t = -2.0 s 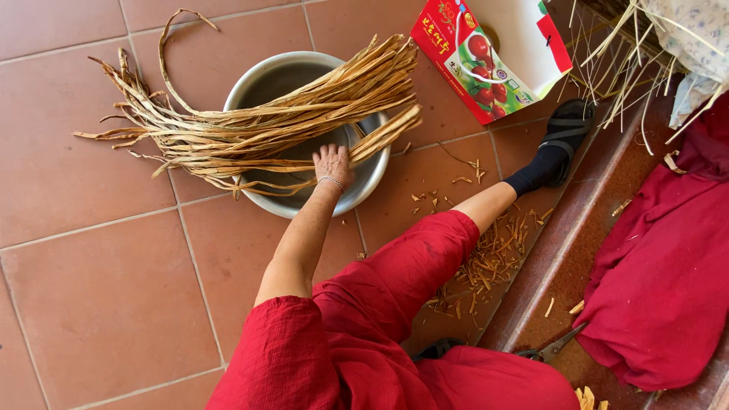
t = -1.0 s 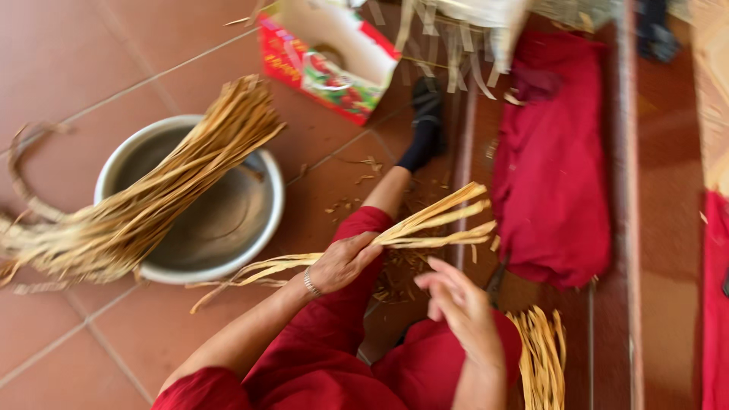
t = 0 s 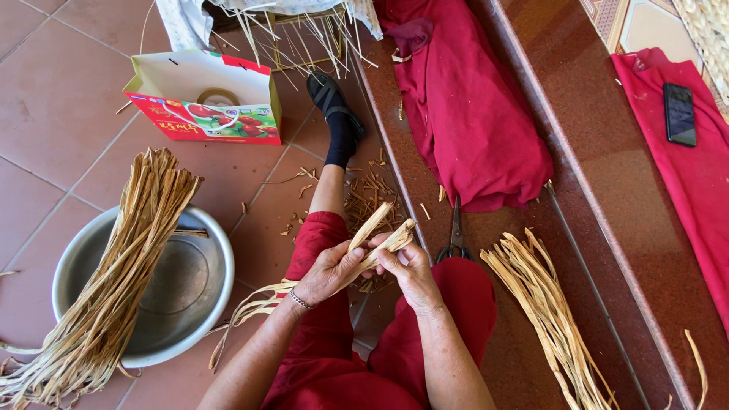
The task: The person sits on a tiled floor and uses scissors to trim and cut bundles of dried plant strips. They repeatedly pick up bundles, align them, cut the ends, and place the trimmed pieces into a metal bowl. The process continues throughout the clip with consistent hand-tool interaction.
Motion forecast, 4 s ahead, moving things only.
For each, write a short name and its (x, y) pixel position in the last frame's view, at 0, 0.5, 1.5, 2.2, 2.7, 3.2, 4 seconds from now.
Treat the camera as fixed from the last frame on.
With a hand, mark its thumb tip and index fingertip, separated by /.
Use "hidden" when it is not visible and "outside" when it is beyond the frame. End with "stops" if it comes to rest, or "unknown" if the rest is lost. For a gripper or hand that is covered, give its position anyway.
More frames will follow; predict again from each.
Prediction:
black-handled scissors: (456, 240) (456, 240) (453, 243) (417, 251) (393, 258) (399, 256) (380, 263)
left hand: (362, 255)/(374, 252) (360, 257)/(364, 258) (358, 251)/(354, 251) (357, 250)/(353, 245) (357, 252)/(353, 247) (358, 252)/(357, 249) (350, 244)/(346, 239)
right hand: (381, 253)/(376, 243) (379, 249)/(381, 223) (442, 266)/(466, 250) (419, 265)/(406, 242) (402, 274)/(385, 244) (400, 268)/(384, 252) (387, 277)/(371, 252)

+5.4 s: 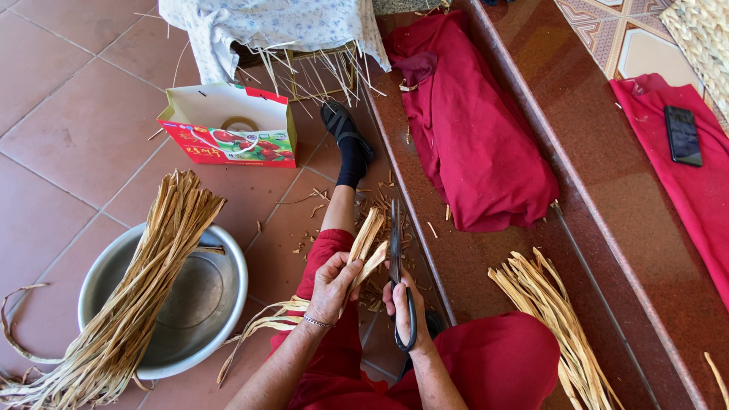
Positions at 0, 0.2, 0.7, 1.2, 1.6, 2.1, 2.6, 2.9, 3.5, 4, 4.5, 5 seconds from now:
black-handled scissors: (396, 271) (397, 271) (400, 271) (407, 268) (408, 264) (394, 271) (393, 275) (400, 267) (400, 272) (408, 268) (452, 267) (460, 264)
left hand: (357, 263)/(359, 265) (360, 267)/(359, 266) (364, 270)/(360, 272) (358, 265)/(365, 270) (355, 266)/(359, 268) (353, 264)/(357, 266) (352, 263)/(359, 267) (353, 266)/(367, 276) (359, 272)/(363, 278) (355, 267)/(362, 275) (363, 279)/(367, 270) (368, 273)/(367, 256)
right hand: (402, 283)/(388, 262) (402, 286)/(388, 261) (406, 288)/(388, 264) (410, 280)/(392, 269) (416, 273)/(398, 256) (403, 287)/(386, 261) (398, 286)/(382, 272) (408, 279)/(390, 261) (401, 289)/(394, 256) (405, 277)/(397, 263) (441, 274)/(462, 252) (454, 267)/(470, 249)

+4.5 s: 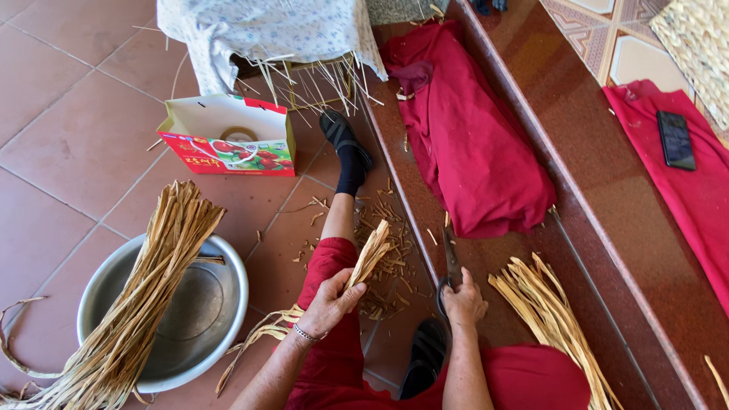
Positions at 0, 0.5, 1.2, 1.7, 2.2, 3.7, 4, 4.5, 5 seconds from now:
small bunch of dried plant strips: (329, 300) (337, 293) (342, 307) (356, 304) (395, 274) (330, 254) (345, 271) (349, 281) (349, 283)
left hand: (364, 287)/(368, 278) (369, 281)/(368, 264) (383, 297)/(385, 273) (403, 293)/(393, 254) (404, 327)/(409, 307) (314, 202)/(325, 201) (357, 233)/(365, 234) (371, 266)/(374, 267) (371, 272)/(371, 268)
right hand: (441, 280)/(462, 258) (454, 273)/(470, 255) (425, 280)/(427, 247) (402, 278)/(399, 269) (455, 264)/(447, 258) (404, 336)/(405, 317) (425, 304)/(433, 283) (453, 294)/(469, 276) (444, 287)/(470, 274)

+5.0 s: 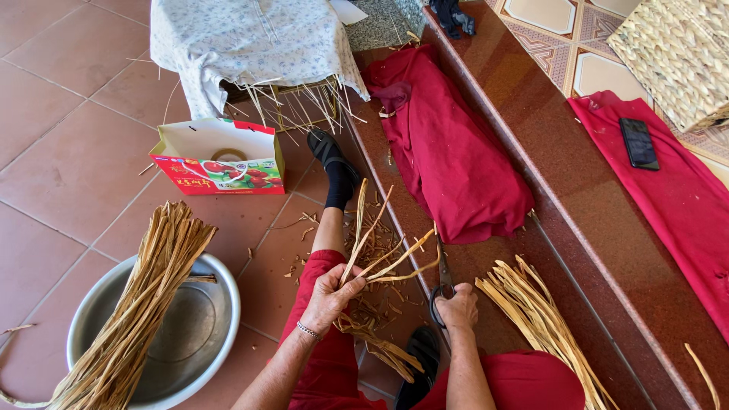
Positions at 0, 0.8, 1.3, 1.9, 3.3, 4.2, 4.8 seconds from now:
black-handled scissors: (444, 280) (407, 309) (404, 308) (411, 306) (405, 309) (418, 292) (437, 265)
small bunch of dried plant strips: (341, 294) (346, 300) (351, 305) (350, 307) (305, 301) (307, 312) (295, 297)
left hand: (362, 282)/(362, 278) (371, 282)/(365, 278) (377, 290)/(371, 283) (368, 285)/(372, 281) (309, 263)/(319, 267) (321, 288)/(326, 278) (285, 274)/(292, 271)
right hand: (435, 294)/(460, 281) (433, 324)/(394, 305) (420, 319)/(390, 309) (425, 319)/(398, 298) (425, 318)/(385, 304) (406, 281)/(409, 279) (432, 282)/(442, 254)

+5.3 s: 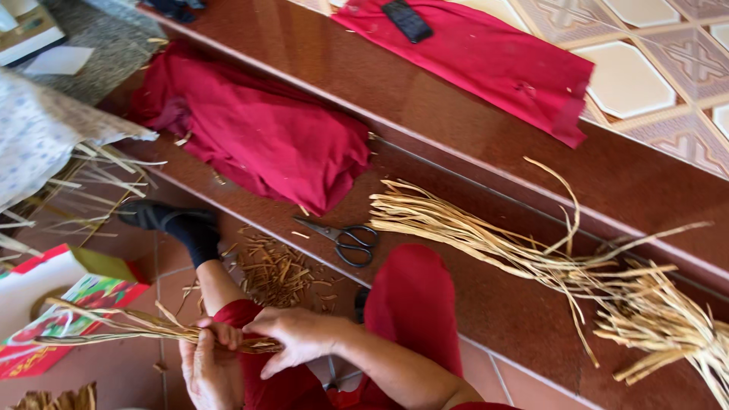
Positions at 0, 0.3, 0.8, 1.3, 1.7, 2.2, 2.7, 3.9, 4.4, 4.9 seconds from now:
small bunch of dried plant strips: (216, 336) (214, 256) (486, 212) (517, 245) hidden hidden hidden hidden hidden hidden
large bundle of dried plant strips: (57, 400) (57, 400) (57, 400) (57, 400) (57, 400) (57, 400) outside outside outside outside
left hand: (206, 334)/(209, 323) (239, 316)/(205, 284) (256, 337)/(253, 320) (270, 342)/(270, 331) (296, 325)/(294, 318) (196, 394)/(160, 405) outside outside outside (215, 409)/outside
right hand: (267, 370)/(251, 333) (271, 284)/(270, 281) (509, 207)/(502, 207) (562, 243)/(552, 238) (506, 196)/(500, 199) (363, 153)/(366, 148) (375, 153)/(377, 147) (362, 164)/(361, 160) (377, 173)/(378, 174) (380, 178)/(379, 177)

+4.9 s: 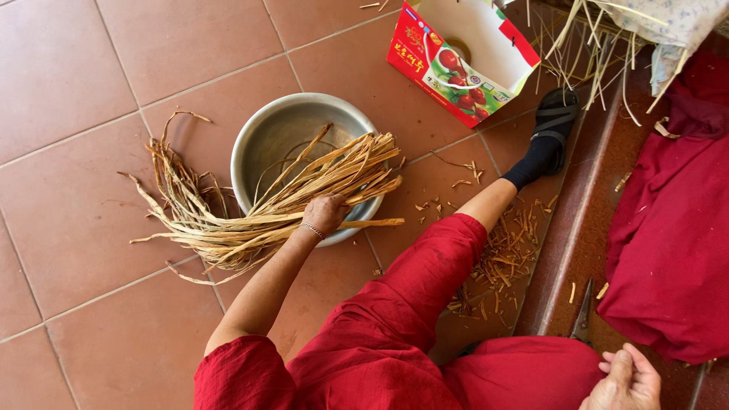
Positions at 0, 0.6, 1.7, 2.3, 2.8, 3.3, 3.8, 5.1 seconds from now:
small bunch of dried plant strips: (308, 225) (316, 223) (349, 271) (378, 274) stops
left hand: (352, 202)/(349, 202) (365, 230)/(360, 210) (405, 293)/(403, 276) (460, 292)/(468, 279) (470, 276)/(472, 273) (461, 278)/(462, 276) (474, 286)/(487, 277) (458, 298)/(458, 294)
right hand: (625, 355)/(624, 352) (618, 357)/(619, 352) (449, 293)/(446, 266) (458, 294)/(456, 287) (457, 293)/(455, 285) (470, 296)/(468, 285) (459, 293)/(459, 285) (516, 303)/(508, 292)

